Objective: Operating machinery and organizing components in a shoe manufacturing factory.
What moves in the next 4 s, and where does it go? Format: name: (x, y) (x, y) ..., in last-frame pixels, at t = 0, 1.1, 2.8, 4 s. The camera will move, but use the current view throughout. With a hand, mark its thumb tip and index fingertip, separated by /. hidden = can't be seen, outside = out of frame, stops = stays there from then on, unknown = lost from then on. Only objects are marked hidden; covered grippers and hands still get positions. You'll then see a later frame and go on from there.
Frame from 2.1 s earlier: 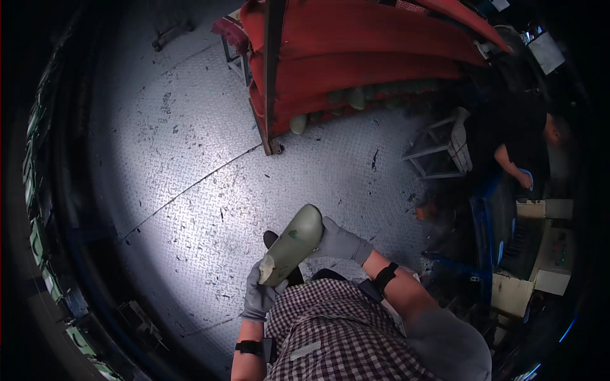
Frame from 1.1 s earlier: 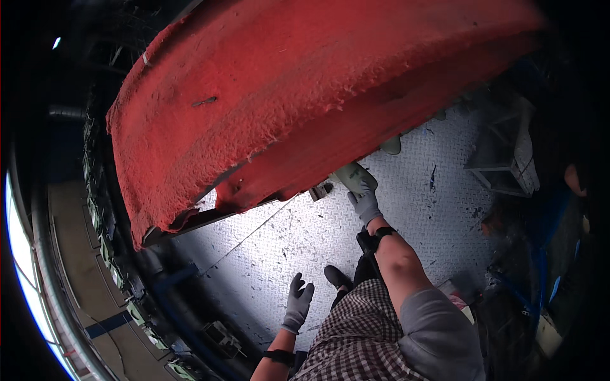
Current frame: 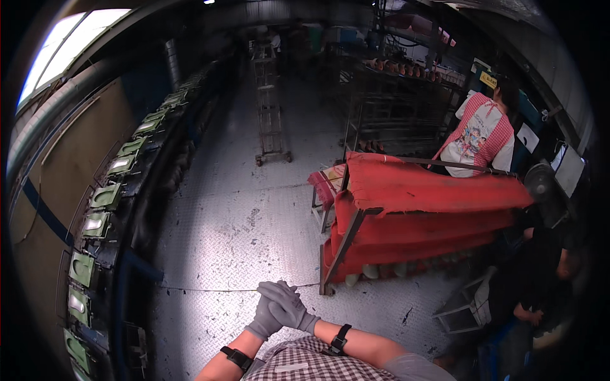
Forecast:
left hand: (281, 301)/(283, 292) (187, 314)/(190, 318) (187, 165)/(183, 159) (224, 102)/(224, 98)
right hand: (276, 304)/(270, 286) (284, 194)/(291, 190) (186, 150)/(183, 153) (215, 113)/(213, 112)

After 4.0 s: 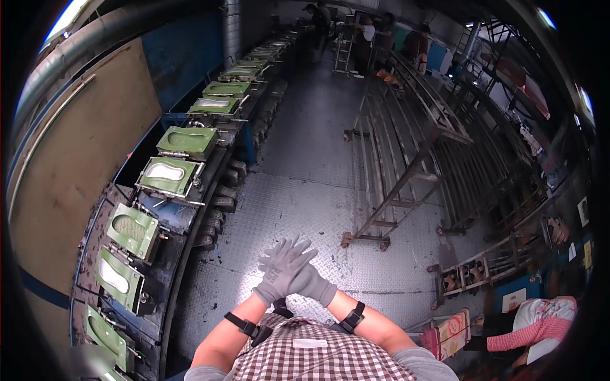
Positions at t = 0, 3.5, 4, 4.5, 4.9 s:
empty wheeled metal rack: (400, 157) (451, 144) (464, 149) stops
pair of brown sandals with blue soles: (386, 76) (425, 104) (418, 114) (411, 150) (405, 160)
left hand: (306, 269)/(307, 243) (421, 91)/(425, 91) (415, 114)/(421, 116) (413, 152)/(416, 159) (399, 177)/(396, 180)
right hand: (276, 275)/(267, 260) (460, 119)/(465, 118) (409, 107)/(416, 120) (397, 136)/(402, 145) (389, 156)/(395, 163)

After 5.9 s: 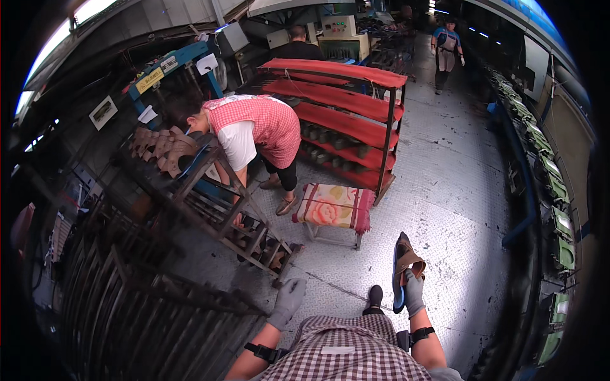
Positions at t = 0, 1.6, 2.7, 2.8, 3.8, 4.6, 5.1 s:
pair of brown sandals with blue soles: (407, 270) (317, 198) (232, 206) (230, 222) (218, 202) stops
left hand: (302, 281)/(306, 284) (279, 257)/(280, 258) (297, 342)/(296, 348) (307, 344)/(308, 350) (252, 169)/(230, 162) (277, 177)/(269, 166) (198, 211)/(181, 213)
right hand: (407, 270)/(407, 267) (333, 203)/(325, 195) (227, 171)/(223, 176) (225, 195)/(220, 196) (253, 169)/(238, 166) (265, 190)/(253, 185) (292, 159)/(286, 163)

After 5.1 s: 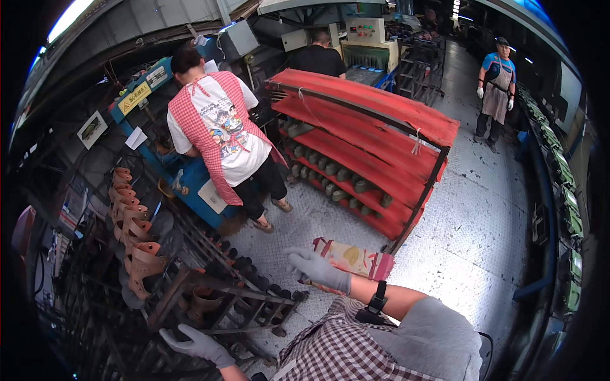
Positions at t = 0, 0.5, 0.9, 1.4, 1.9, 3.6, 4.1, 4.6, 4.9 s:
left hand: (180, 325)/(162, 328) (165, 317)/(160, 318) (165, 320)/(160, 323) (163, 322)/(158, 324) (176, 315)/(170, 314) (168, 330)/(167, 328) (168, 328)/(166, 326) (173, 323)/(172, 320) (171, 333)/(172, 332)
right hand: (293, 257)/(285, 256) (368, 279)/(369, 278) (374, 296)/(372, 296) (367, 298)/(367, 295) (371, 291)/(374, 290) (367, 299)/(368, 298) (361, 294)/(361, 293) (368, 294)/(368, 287) (360, 289)/(360, 285)

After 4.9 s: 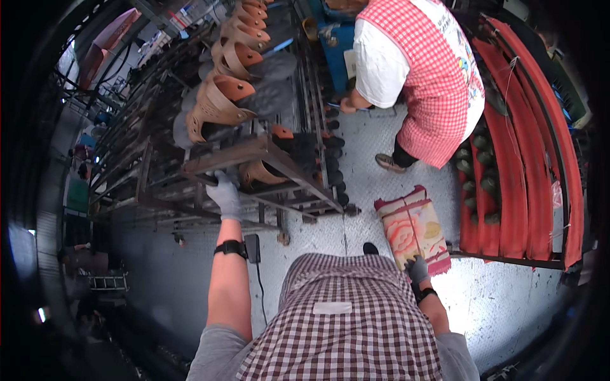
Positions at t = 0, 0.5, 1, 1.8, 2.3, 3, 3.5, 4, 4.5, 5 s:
pair of brown sandals: hidden hidden hidden hidden (331, 174) (336, 179) (378, 188) (381, 216) (319, 249) (225, 331)
brown sandal: hidden hidden hidden hidden hidden (321, 204) (345, 207) (330, 231) (299, 277) (246, 354)
brown sandal: hidden hidden hidden hidden hidden (320, 194) (351, 207) (334, 226) (298, 262) (243, 344)
left hand: (219, 171)/(221, 172) (195, 188)/(201, 182) (239, 190)/(229, 181) (356, 211)/(353, 212) (328, 198)/(328, 204) (327, 197)/(328, 202) (342, 209)/(344, 210) (374, 220)/(374, 217) (304, 274)/(303, 266) (250, 354)/(246, 350)
right hand: (406, 261)/(409, 256) (405, 234)/(402, 235) (397, 234)/(396, 237) (399, 187)/(399, 184) (341, 175)/(340, 166) (343, 180)/(346, 178) (381, 195)/(382, 191) (396, 219)/(396, 213) (328, 254)/(315, 242) (228, 328)/(219, 327)

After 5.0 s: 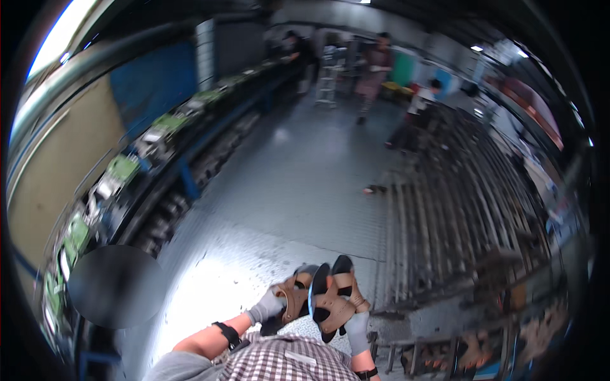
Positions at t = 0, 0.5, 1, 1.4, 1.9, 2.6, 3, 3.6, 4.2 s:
pair of brown sandals: (336, 297) (297, 202) (265, 155) (227, 139) (182, 137) (150, 180) (116, 186) (79, 209) (59, 229)
brown sandal: (286, 293) (202, 241) (189, 191) (173, 188) (142, 187) (186, 239) (149, 279) (57, 262) (50, 267)
brown sandal: (300, 295) (217, 244) (207, 194) (190, 188) (157, 181) (185, 229) (154, 263) (67, 252) (62, 253)
left hand: (287, 299)/(290, 293) (203, 242)/(203, 240) (197, 193)/(193, 193) (181, 189)/(177, 191) (151, 184)/(147, 187) (185, 236)/(185, 240) (155, 271)/(152, 277) (65, 258)/(61, 262) (56, 263)/(56, 268)
right hand: (341, 304)/(344, 294) (312, 208)/(313, 201) (275, 162)/(273, 158) (233, 141)/(232, 138) (189, 136)/(185, 135) (152, 180)/(148, 185) (121, 181)/(117, 181) (79, 203)/(77, 201) (62, 237)/(61, 233)

